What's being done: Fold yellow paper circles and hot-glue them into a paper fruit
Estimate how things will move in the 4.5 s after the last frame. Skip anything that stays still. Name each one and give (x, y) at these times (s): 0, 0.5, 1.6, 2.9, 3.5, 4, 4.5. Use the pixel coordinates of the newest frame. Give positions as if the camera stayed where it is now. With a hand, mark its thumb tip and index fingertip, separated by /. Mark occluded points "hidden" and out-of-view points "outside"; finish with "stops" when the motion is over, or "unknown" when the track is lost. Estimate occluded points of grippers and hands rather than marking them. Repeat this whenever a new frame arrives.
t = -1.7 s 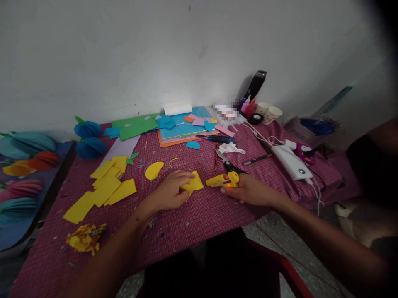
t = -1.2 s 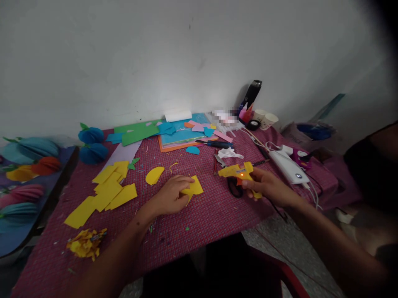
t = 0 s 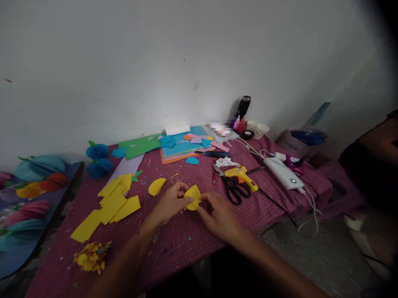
right hand: (200, 207)/(200, 204) (213, 204)/(211, 207) (213, 207)/(210, 211) (208, 216)/(203, 213) stops

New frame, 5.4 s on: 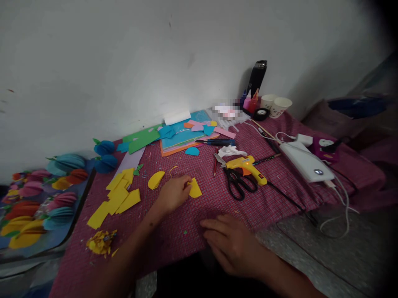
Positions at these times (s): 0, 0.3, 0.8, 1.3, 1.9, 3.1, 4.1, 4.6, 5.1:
right hand: (214, 241)/(204, 236) (211, 216)/(204, 212) (202, 209)/(197, 203) (200, 207)/(197, 204) (200, 208)/(195, 202) (200, 209)/(195, 201) (203, 213)/(201, 209) stops

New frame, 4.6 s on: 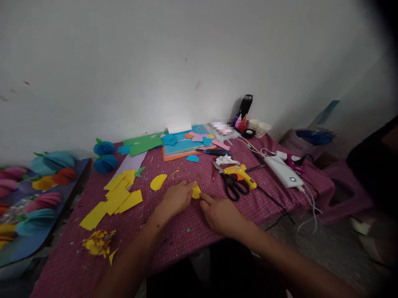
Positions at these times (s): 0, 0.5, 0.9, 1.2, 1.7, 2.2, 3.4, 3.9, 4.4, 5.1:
folded yellow paper circle: (196, 191) (196, 191) (196, 191) (195, 192) (193, 191) (194, 193) (180, 173) (186, 173) (189, 170) (185, 181)
left hand: (191, 191)/(196, 185) (192, 191)/(196, 182) (190, 190)/(196, 182) (189, 189)/(194, 183) (190, 188)/(193, 186) (192, 186)/(190, 181) (176, 172)/(171, 167) (176, 173)/(172, 170) (176, 170)/(174, 174) (174, 169)/(176, 175)
right hand: (206, 211)/(204, 210) (206, 211)/(204, 210) (208, 209)/(200, 201) (210, 197)/(205, 192) (196, 188)/(195, 177) (194, 188)/(193, 188) (179, 169)/(181, 174) (187, 169)/(189, 176) (191, 169)/(192, 175) (186, 178)/(189, 183)

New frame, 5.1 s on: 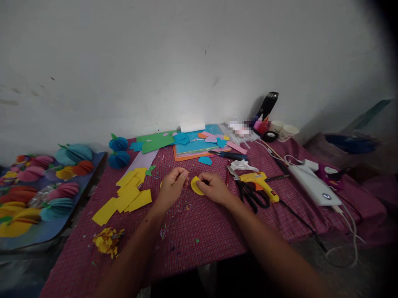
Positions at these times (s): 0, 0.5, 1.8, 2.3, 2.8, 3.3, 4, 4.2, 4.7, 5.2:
folded yellow paper circle: (197, 185) (197, 187) (203, 181) (202, 182) (191, 178) (190, 176) (192, 174) (192, 174) (193, 175) (193, 180)
left hand: (186, 172)/(187, 179) (187, 173)/(186, 179) (186, 175)/(185, 187) (194, 179)/(195, 177) (187, 173)/(188, 177) (189, 174)/(189, 175) stops
right hand: (198, 182)/(201, 188) (197, 184)/(200, 189) (203, 176)/(207, 182) (202, 176)/(205, 182) (196, 181)/(200, 186) (196, 179)/(197, 183) (199, 175)/(200, 182) (199, 175)/(200, 181) (200, 174)/(199, 180) (199, 177)/(196, 180)

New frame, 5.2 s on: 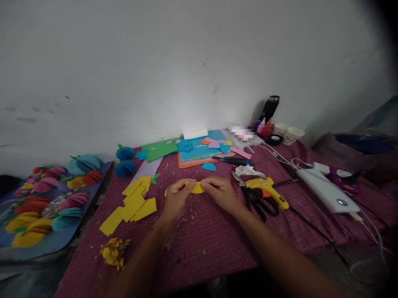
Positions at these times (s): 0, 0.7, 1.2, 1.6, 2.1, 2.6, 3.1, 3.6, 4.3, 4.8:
folded yellow paper circle: (197, 188) (198, 188) (199, 187) (200, 187) (200, 188) (201, 192) (199, 188) (199, 192) (199, 193) (203, 195)
left hand: (194, 183)/(194, 182) (193, 183)/(195, 181) (195, 185)/(194, 179) (195, 186)/(195, 183) (195, 186)/(195, 184) (198, 187)/(198, 189) (195, 185)/(195, 185) (198, 189)/(197, 191) (198, 189)/(197, 185) (198, 192)/(198, 194)

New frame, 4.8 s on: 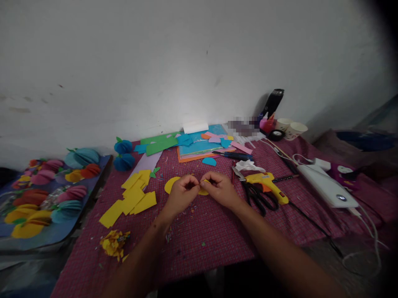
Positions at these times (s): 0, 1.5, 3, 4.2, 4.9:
folded yellow paper circle: (203, 190) (204, 185) (196, 177) (202, 178) (198, 176)
left hand: (199, 186)/(198, 188) (191, 174)/(193, 182) (191, 174)/(191, 178) (199, 183)/(198, 172) (195, 177)/(195, 173)
right hand: (203, 182)/(203, 186) (207, 173)/(207, 179) (205, 173)/(205, 180) (206, 174)/(206, 173) (197, 184)/(203, 179)

